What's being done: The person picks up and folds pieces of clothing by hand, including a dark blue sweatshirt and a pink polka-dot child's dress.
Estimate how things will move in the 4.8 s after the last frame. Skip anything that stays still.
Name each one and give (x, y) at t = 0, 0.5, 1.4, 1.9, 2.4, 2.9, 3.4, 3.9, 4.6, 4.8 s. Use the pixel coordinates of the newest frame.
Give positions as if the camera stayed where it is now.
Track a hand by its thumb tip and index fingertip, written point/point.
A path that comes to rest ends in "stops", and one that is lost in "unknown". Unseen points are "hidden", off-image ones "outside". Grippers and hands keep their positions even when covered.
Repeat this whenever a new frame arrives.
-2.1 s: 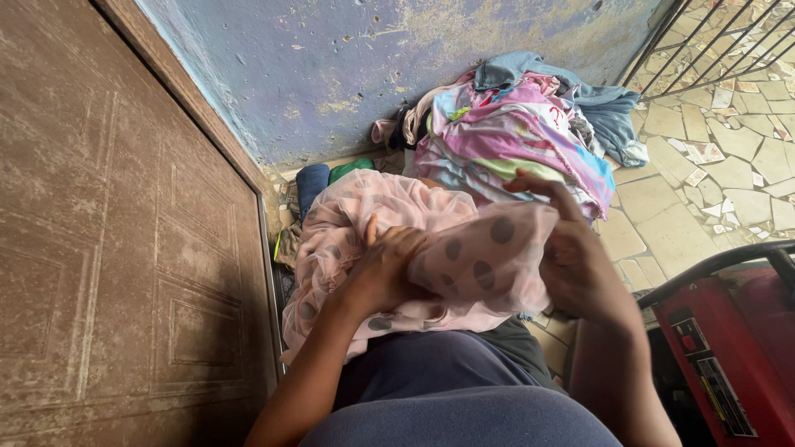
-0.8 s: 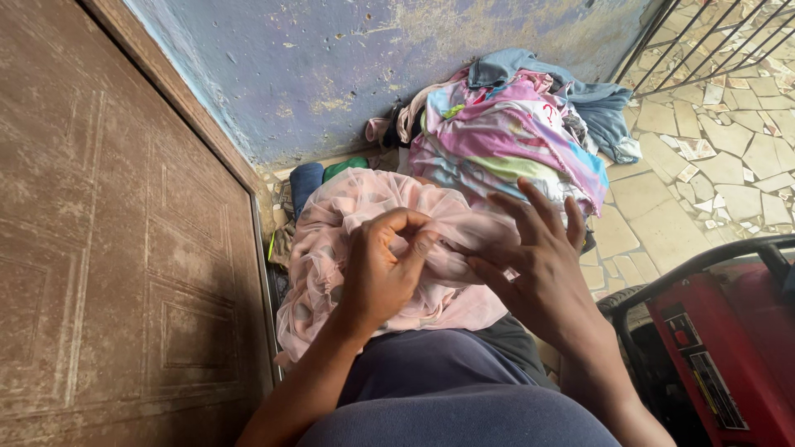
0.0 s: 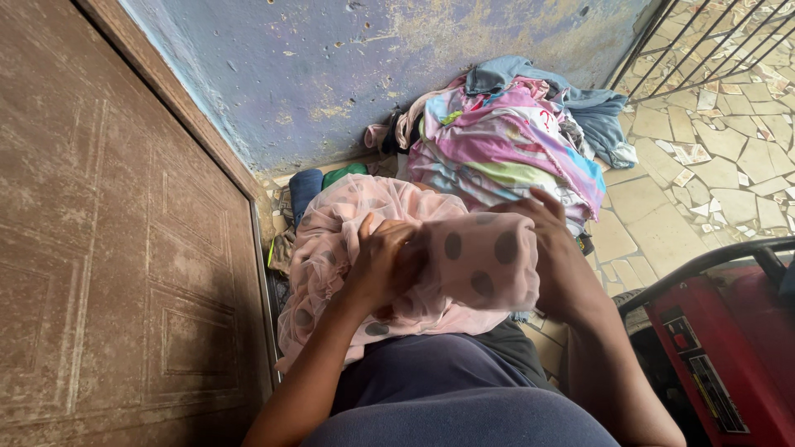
pink polka-dot child's dress: (410, 258) (426, 260) (405, 261) (405, 260) (424, 258) (436, 247) (391, 255) (394, 261) (397, 252) (394, 253)
left hand: (428, 252)/(427, 232) (374, 222)/(375, 224) (416, 230)/(433, 222) (414, 234)/(426, 228) (406, 234)/(407, 223) (362, 230)/(365, 214) (408, 302)/(406, 286) (365, 293)/(364, 269) (393, 271)/(388, 243) (389, 294)/(372, 266)
right hand: (491, 272)/(486, 233) (582, 188)/(580, 181) (467, 256)/(480, 243) (495, 264)/(480, 262) (598, 181)/(607, 163) (708, 165)/(732, 152) (449, 289)/(438, 271) (470, 238)/(468, 224) (414, 281)/(411, 278) (419, 295)/(414, 294)

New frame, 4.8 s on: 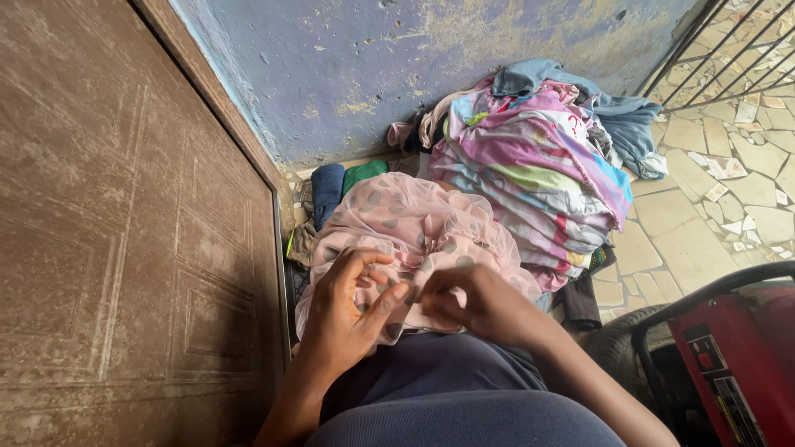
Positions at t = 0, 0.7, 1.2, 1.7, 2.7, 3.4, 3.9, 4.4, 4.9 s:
pink polka-dot child's dress: (414, 248) (403, 250) (406, 258) (409, 252) (376, 23) (412, 245) (408, 255) (414, 258) (422, 263)
left hand: (408, 288)/(393, 259) (432, 345)/(402, 286) (378, 256)/(386, 263) (343, 199)/(347, 179) (262, 26)/(254, 18) (341, 317)/(349, 310) (305, 332)/(322, 349) (314, 317)/(341, 322) (280, 279)/(294, 275)
right hand: (436, 292)/(430, 290) (430, 304)/(428, 303) (442, 303)/(438, 263) (497, 231)/(482, 178) unknown

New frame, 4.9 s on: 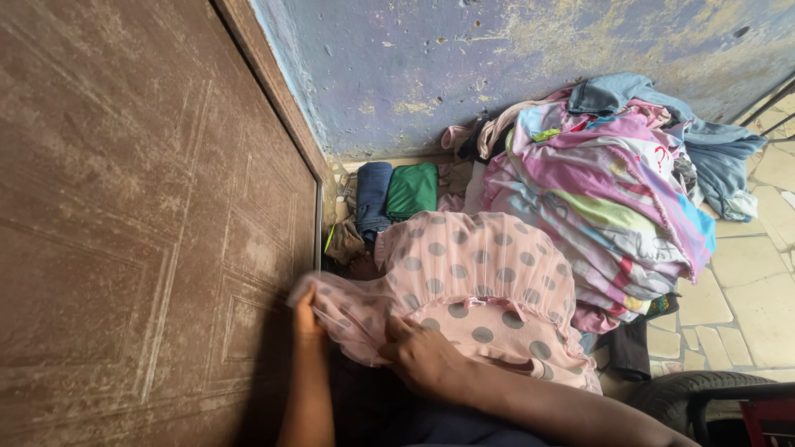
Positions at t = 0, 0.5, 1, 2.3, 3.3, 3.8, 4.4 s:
pink polka-dot child's dress: (470, 296) (476, 283) (479, 296) (469, 253) (475, 259) (444, 261) (456, 242)
left hand: (315, 281)/(329, 278) (410, 149)/(407, 117) (550, 268)/(550, 234) (527, 324)/(527, 319) (392, 228)/(397, 209) (368, 232)/(370, 219) (437, 133)/(441, 116)
right hand: (391, 364)/(386, 357) (428, 349)/(426, 318) (581, 355)/(580, 343) (485, 236)/(480, 218) (427, 309)/(428, 267) (417, 345)/(409, 329) (460, 376)/(455, 367)

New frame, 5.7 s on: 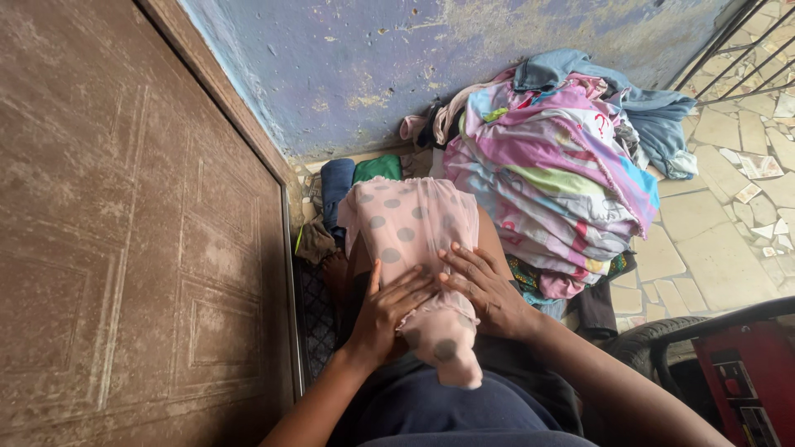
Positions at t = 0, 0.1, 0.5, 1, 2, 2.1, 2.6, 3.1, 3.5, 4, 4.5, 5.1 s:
pink polka-dot child's dress: (416, 255) (415, 252) (417, 248) (417, 243) (421, 252) (421, 260) (427, 257) (423, 255) (425, 253) (425, 271) (433, 260) (428, 257)
left hand: (417, 309)/(437, 284) (429, 320)/(436, 289) (435, 338)/(437, 328) (407, 275)/(390, 265) (394, 341)/(420, 295) (398, 359)/(418, 309) (398, 312)/(394, 318) (391, 272)/(366, 251) (396, 322)/(401, 279) (388, 339)/(394, 297) (385, 247)/(382, 232) (403, 262)/(355, 224)
right hand: (453, 319)/(439, 271) (455, 307)/(443, 272) (465, 332)/(471, 317) (466, 313)/(459, 279) (481, 320)/(444, 299) (485, 344)/(448, 311) (477, 308)/(468, 291) (465, 289)/(484, 243) (453, 313)/(421, 274) (476, 327)/(429, 283) (456, 235)/(445, 205) (412, 283)/(410, 232)

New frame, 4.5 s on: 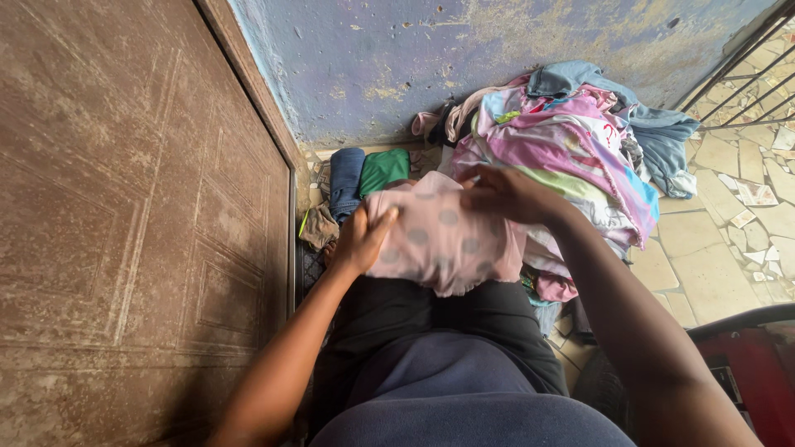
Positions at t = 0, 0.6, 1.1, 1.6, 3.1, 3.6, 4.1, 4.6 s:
pink polka-dot child's dress: (441, 233) (428, 225) (424, 225) (438, 210) (403, 166) (365, 173) (377, 181) (386, 181)
left hand: (397, 216)/(395, 206) (413, 231)/(371, 192) (440, 256)/(420, 212) (428, 265)/(407, 219) (321, 114)/(327, 117) (337, 111)/(346, 112) (355, 113)/(363, 116) (369, 111)/(378, 114)
right hand: (465, 210)/(456, 183) (419, 254)/(421, 206) (419, 250)/(427, 201) (428, 204)/(437, 166) (426, 193)/(432, 190) (388, 217)/(391, 213) (390, 232)/(408, 209) (379, 250)/(377, 228)

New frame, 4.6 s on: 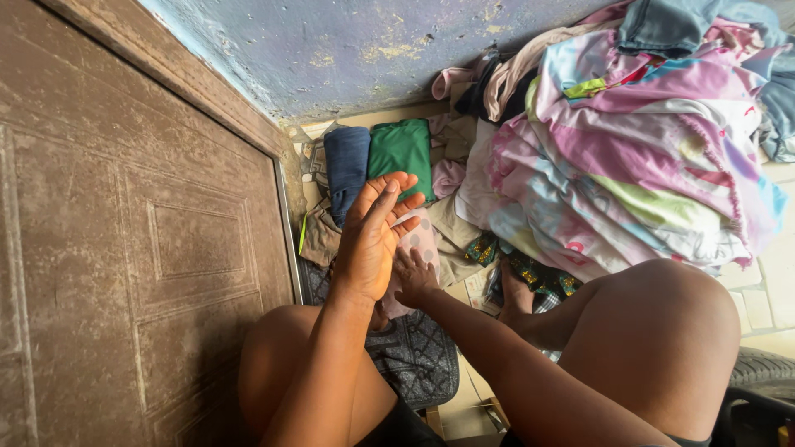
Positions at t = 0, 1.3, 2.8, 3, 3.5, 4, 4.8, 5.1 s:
pink polka-dot child's dress: (412, 255) (413, 284) hidden hidden hidden hidden hidden hidden
pink garment with blue-decorated tulle: (448, 176) (495, 167) (512, 406) outside outside outside outside outside
left hand: (388, 188)/(403, 180) (426, 196)/(425, 193) (341, 403)/(322, 367) (395, 365)/(384, 323) outside outside/(486, 429) outside outside/(516, 446)
right hand: (396, 293)/(392, 260) (517, 147)/(512, 140) (671, 355)/(659, 333) (595, 365)/(617, 318) outside outside/(520, 418) outside outside

